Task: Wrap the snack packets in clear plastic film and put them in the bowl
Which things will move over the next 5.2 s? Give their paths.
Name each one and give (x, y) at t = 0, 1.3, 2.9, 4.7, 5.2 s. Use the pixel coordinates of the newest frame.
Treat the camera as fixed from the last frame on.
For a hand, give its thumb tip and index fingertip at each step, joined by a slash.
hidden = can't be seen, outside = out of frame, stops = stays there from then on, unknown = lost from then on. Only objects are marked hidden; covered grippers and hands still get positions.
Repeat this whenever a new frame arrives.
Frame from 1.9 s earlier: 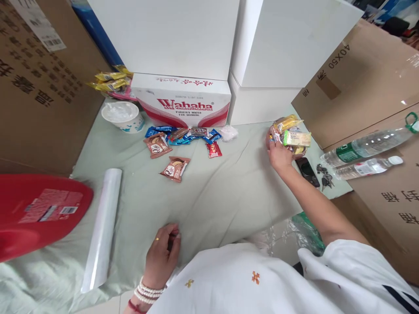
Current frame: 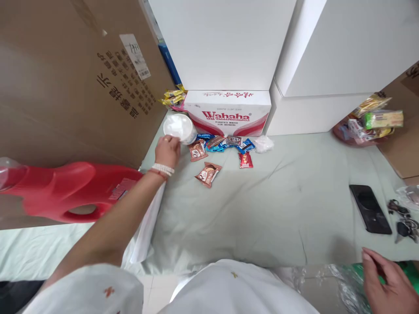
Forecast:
pink bowl of snacks: (363, 125) (363, 125) (363, 125) (364, 113) (361, 112)
white paper cup: (179, 128) (243, 215) (414, 86) (414, 86) hidden
crumpled wad of plastic film: (177, 126) (297, 137) (285, 142) stops
clear plastic bowl: (177, 104) (177, 104) (177, 104) hidden (186, 155)
bunch of assorted snack packets: (174, 96) (174, 96) (174, 96) hidden (170, 156)
left hand: (179, 143)/(182, 144) (222, 223)/(237, 220) (167, 180)/(169, 182) unknown

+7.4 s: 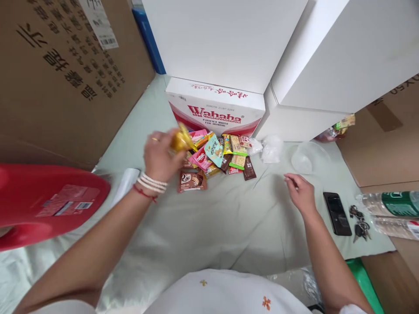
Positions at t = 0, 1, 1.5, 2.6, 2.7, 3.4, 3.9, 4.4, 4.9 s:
yellow snack packet: (183, 139) (221, 185) stops
piece of clear plastic film: (255, 146) (254, 148) (245, 227) (260, 240) (259, 250) (238, 241) (227, 238) (233, 244) (234, 256)
left hand: (185, 151)/(177, 133) (191, 252)/(196, 247) (238, 236)/(235, 226) (256, 245)/(250, 243) (249, 248)/(240, 245) (224, 236)/(216, 241) (224, 237)/(216, 244) (229, 241)/(225, 242) (232, 246)/(230, 250)
right hand: (287, 178)/(282, 176) (261, 149)/(259, 148) (247, 231)/(248, 229) (263, 244)/(258, 243) (268, 245)/(265, 244) (256, 230)/(253, 232) (232, 242)/(228, 239) (241, 245)/(236, 246) (241, 255)/(236, 251)

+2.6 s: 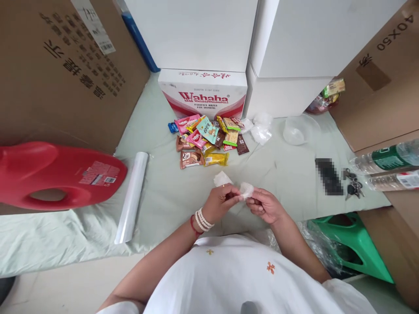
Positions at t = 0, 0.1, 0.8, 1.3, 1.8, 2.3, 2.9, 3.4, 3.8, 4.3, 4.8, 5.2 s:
piece of clear plastic film: (245, 190) (244, 197) (228, 194) (220, 192) (225, 196) (225, 203) (229, 196) (226, 197) (232, 197) (220, 199) (220, 198) (193, 195)
left hand: (244, 196)/(241, 198) (237, 197)/(232, 199) (216, 189)/(212, 198) (216, 191)/(213, 200) (221, 194)/(220, 198) (224, 198)/(224, 203) (202, 192)/(203, 196) (209, 195)/(209, 200) (213, 198)/(212, 203) (213, 198)/(210, 203) (212, 206)/(211, 211) (168, 219)/(172, 216)
right hand: (248, 193)/(247, 196) (253, 194)/(253, 197) (245, 188)/(244, 191) (225, 198)/(222, 197) (233, 199)/(229, 201) (232, 204)/(229, 204) (242, 209)/(240, 210) (225, 200)/(224, 203) (217, 204)/(216, 204) (230, 198)/(231, 201) (233, 195)/(234, 194) (212, 189)/(211, 191)

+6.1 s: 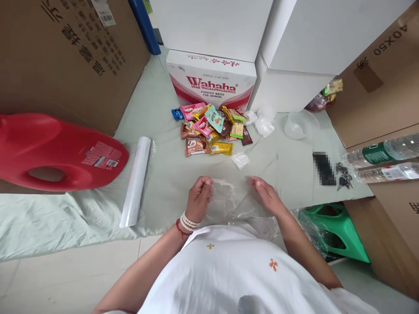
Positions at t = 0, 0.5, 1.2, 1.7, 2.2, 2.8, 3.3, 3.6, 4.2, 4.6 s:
green-edged cracker packets: (237, 130) (237, 130) (237, 130) (237, 130) (237, 130) (253, 129) (235, 116) (243, 122) (219, 191) (222, 190)
piece of clear plastic film: (230, 197) (216, 193) (221, 181) (228, 179) (234, 184) (233, 185) (230, 186) (231, 186) (228, 190) (226, 190)
left hand: (209, 180)/(211, 184) (190, 188)/(194, 180) (203, 165)/(201, 170) (205, 178)/(207, 171) (211, 201)/(214, 184) (209, 200)/(213, 184) (209, 199)/(212, 184) (210, 200)/(211, 183) (210, 202)/(206, 179) (204, 203)/(202, 180)
right hand: (252, 186)/(246, 184) (234, 176)/(234, 180) (248, 170)/(247, 172) (253, 189)/(249, 181) (256, 154)/(255, 153) (251, 133)/(257, 137) (232, 125)/(242, 119) (248, 135)/(255, 127) (228, 196)/(224, 183) (231, 194)/(226, 182)

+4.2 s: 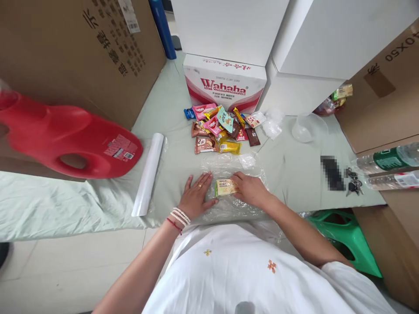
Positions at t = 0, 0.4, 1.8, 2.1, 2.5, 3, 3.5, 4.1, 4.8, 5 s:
green-edged cracker packets: (226, 187) (228, 187) (238, 181) (238, 184) (229, 182) (228, 183) (237, 181) (237, 181) (233, 176) (232, 179)
piece of clear plastic film: (234, 188) (232, 188) (236, 176) (233, 176) (226, 182) (225, 182) (241, 182) (243, 182) (233, 176) (232, 179)
left hand: (216, 199)/(213, 176) (211, 199)/(210, 177) (222, 185)/(228, 179) (225, 185)/(229, 184) (198, 176)/(204, 181) (214, 183)/(207, 187) (227, 185)/(232, 179) (229, 195)/(236, 181) (223, 183)/(231, 177) (223, 186)/(231, 177)
right hand: (234, 193)/(231, 181) (237, 192)/(232, 180) (233, 162)/(232, 159) (235, 175)/(235, 176) (234, 194)/(236, 196) (240, 189)/(227, 187) (264, 166)/(260, 160) (258, 181)/(258, 182) (229, 186)/(227, 181) (232, 191)/(228, 179)

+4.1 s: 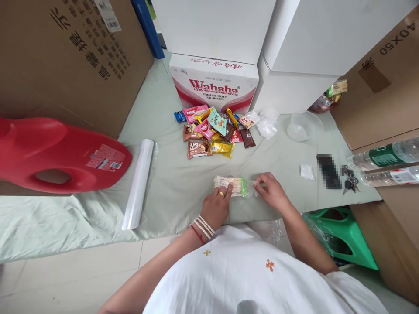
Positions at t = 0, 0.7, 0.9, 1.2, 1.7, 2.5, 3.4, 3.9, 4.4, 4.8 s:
green-edged cracker packets: (232, 186) (228, 181) (227, 184) (234, 174) (296, 126) (293, 131) stops
piece of clear plastic film: (238, 187) (228, 181) (227, 184) (234, 174) (296, 126) (293, 131) stops
piece of clear plastic film: (307, 172) (307, 172) (307, 172) (307, 172) (307, 172) (291, 171) (236, 184) (232, 183) (224, 181) (223, 180)
left hand: (225, 200)/(232, 185) (218, 189)/(226, 182) (218, 191)/(226, 181) (219, 190)/(221, 176) (202, 208)/(202, 198) (219, 191)/(222, 189) (224, 183)/(221, 188) (220, 181)/(218, 186) (221, 187)/(219, 193) (218, 190)/(215, 196)
right hand: (253, 184)/(254, 185) (224, 191)/(223, 185) (228, 196)/(223, 184) (243, 179)/(239, 175) (300, 114)/(303, 113) (292, 171)/(291, 172) (239, 184)/(239, 187) (246, 185)/(245, 186) (225, 187)/(227, 190) (224, 191)/(226, 193)

